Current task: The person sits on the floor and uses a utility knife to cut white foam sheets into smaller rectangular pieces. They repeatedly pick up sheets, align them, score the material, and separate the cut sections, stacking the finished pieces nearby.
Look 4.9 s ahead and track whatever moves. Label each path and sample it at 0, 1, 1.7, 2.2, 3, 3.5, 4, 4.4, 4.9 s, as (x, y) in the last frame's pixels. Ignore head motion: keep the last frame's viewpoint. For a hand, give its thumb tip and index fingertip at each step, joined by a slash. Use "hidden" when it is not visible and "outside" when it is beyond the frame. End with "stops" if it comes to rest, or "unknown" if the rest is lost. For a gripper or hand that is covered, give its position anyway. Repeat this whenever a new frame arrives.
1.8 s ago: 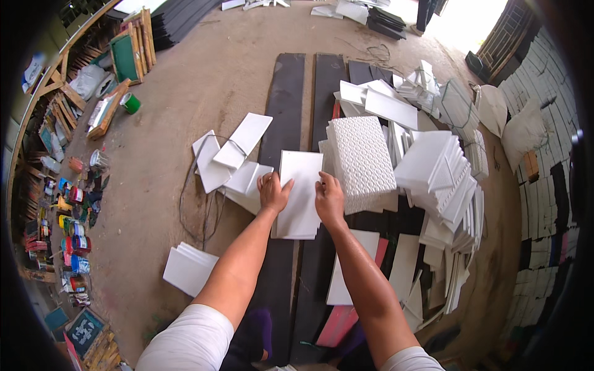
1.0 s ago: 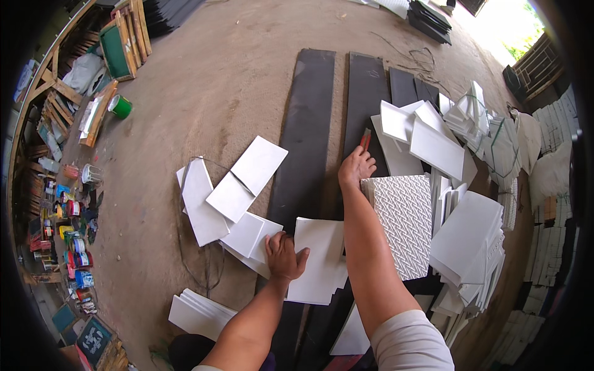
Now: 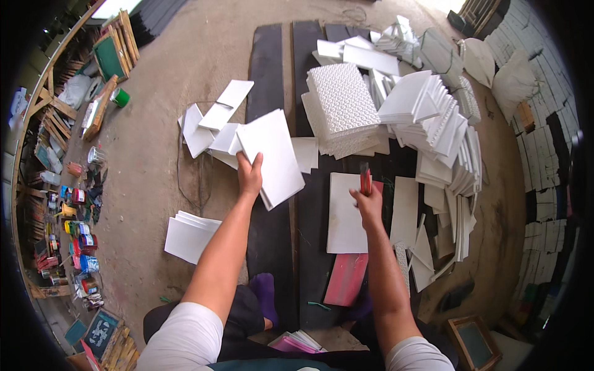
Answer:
stack of white foam sheets: (272, 158) (308, 256) (273, 268) (272, 257) (329, 282) (328, 281) (313, 253) (296, 244) (302, 248)
red utility knife: (366, 181) (362, 246) (360, 251) (350, 252) (349, 263) (351, 263) (367, 259) (347, 276) (368, 269)
single white foam sheet: (346, 213) (346, 213) (296, 232) (270, 231) stops
left hand: (260, 154)/(249, 150) (302, 239)/(289, 232) (262, 253)/(259, 247) (258, 246)/(250, 239) (329, 262)/(326, 245) (329, 259)/(326, 249) (287, 233)/(291, 224) (265, 225)/(267, 214) (278, 235)/(276, 224)
right hand: (352, 191)/(358, 187) (353, 247)/(364, 248) (350, 249)/(355, 247) (338, 246)/(338, 242) (343, 253)/(351, 237) (346, 253)/(352, 238) (354, 246)/(353, 240) (332, 269)/(333, 254) (348, 260)/(354, 247)

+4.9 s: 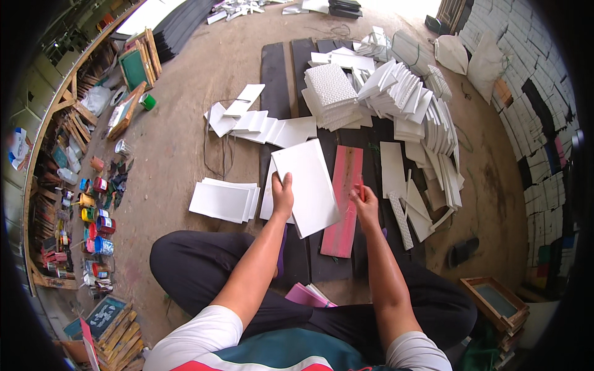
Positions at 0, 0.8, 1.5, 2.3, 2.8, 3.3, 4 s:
stack of white foam sheets: (307, 187) (328, 203) (317, 231) (325, 229) (325, 218) (323, 220) (319, 211)
red utility knife: (361, 190) (352, 190) (363, 197) (353, 197) (366, 207) (346, 200) (344, 214)
pink cutting board: (344, 200) (344, 200) (344, 200) (344, 200) (344, 200) (331, 175) (320, 170)
left hand: (288, 173)/(286, 170) (314, 187)/(311, 184) (304, 210)/(302, 212) (319, 208)/(315, 209) (318, 197)/(314, 200) (311, 201)/(308, 203) (303, 195)/(303, 196)
right hand: (346, 195)/(350, 187) (342, 193)/(347, 194) (357, 203)/(359, 200) (353, 208)/(350, 207) (356, 213)/(358, 217) (342, 206)/(347, 204) (339, 218)/(343, 220)

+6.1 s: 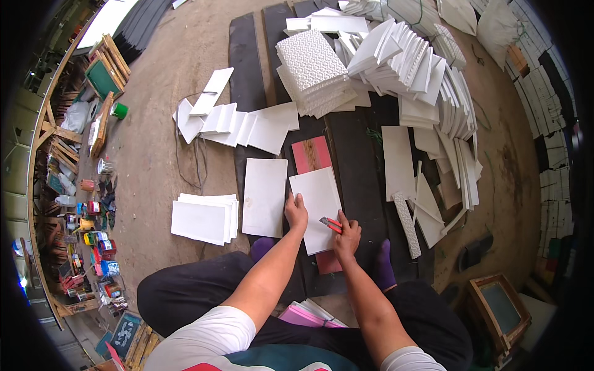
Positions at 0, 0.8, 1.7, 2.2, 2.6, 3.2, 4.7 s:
red utility knife: (332, 224) (332, 222) (338, 222) (352, 202) (345, 188) (333, 180) (332, 188)
left hand: (299, 195)/(292, 188) (300, 192)/(293, 188) (329, 202)/(324, 178) (328, 202)/(323, 179) (329, 203)/(322, 178) (325, 201)/(322, 179) (324, 196)/(321, 175)
right hand: (337, 229)/(340, 212) (339, 227)/(341, 210) (341, 223)/(347, 210) (352, 210)/(353, 214) (347, 199)/(351, 188) (331, 196)/(332, 171) (331, 199)/(335, 182)

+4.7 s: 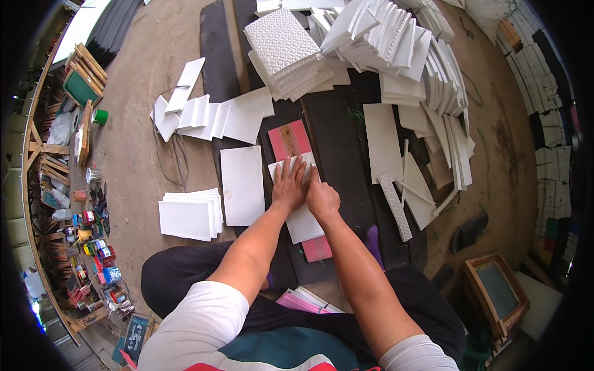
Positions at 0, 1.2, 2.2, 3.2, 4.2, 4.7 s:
red utility knife: (314, 174) (325, 217) (337, 242) (315, 164) (314, 178) (320, 196)
right hand: (313, 187)/(317, 168) (328, 234)/(331, 210) (339, 260)/(340, 236) (316, 182)/(317, 158) (315, 188)/(318, 170) (324, 210)/(324, 188)

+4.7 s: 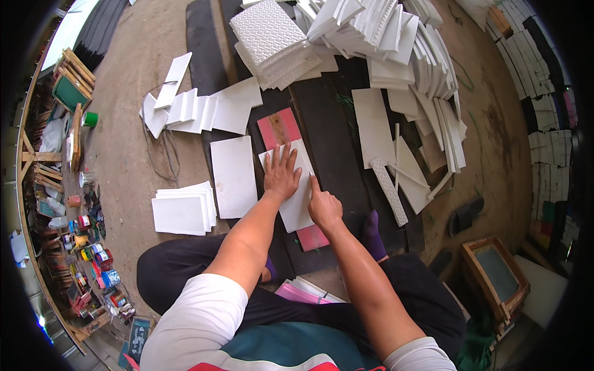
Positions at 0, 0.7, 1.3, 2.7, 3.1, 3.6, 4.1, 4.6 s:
stack of white foam sheets: (290, 185) (293, 185) hidden (291, 190) (288, 181) (293, 183) (282, 193) (268, 196)
red utility knife: (313, 184) (325, 221) (329, 230) (328, 187) (345, 167) (337, 184) (331, 179) (308, 178)
narrow white foam strip: hidden hidden (315, 178) (308, 165) (350, 138) stops
right hand: (317, 197)/(317, 176) (326, 236)/(329, 213) (332, 250)/(333, 222) (319, 195)/(328, 198) (340, 173)/(344, 175) (331, 190)/(336, 188) (324, 187)/(328, 185) (304, 183)/(310, 183)

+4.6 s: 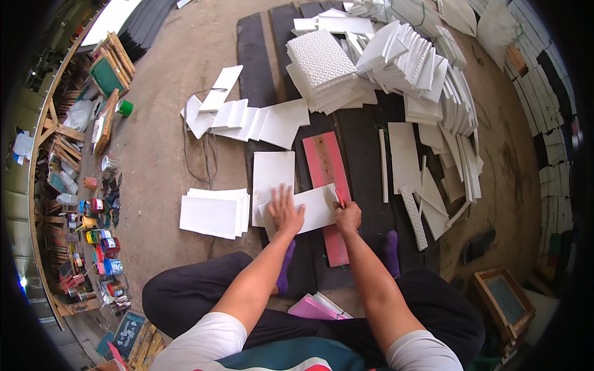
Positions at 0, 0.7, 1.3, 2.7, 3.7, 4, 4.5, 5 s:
red utility knife: (340, 198) (339, 197) (335, 193) (340, 218) (338, 195) (336, 196) (333, 195) (337, 210)
left hand: (304, 205)/(288, 187) (325, 205)/(324, 185) stops
right hand: (336, 203)/(340, 203) (340, 209)/(345, 199) (334, 207)/(340, 192) (342, 231)/(345, 225) (340, 213)/(346, 192) (337, 211)/(339, 188) (331, 204)/(337, 186) (339, 222)/(343, 202)

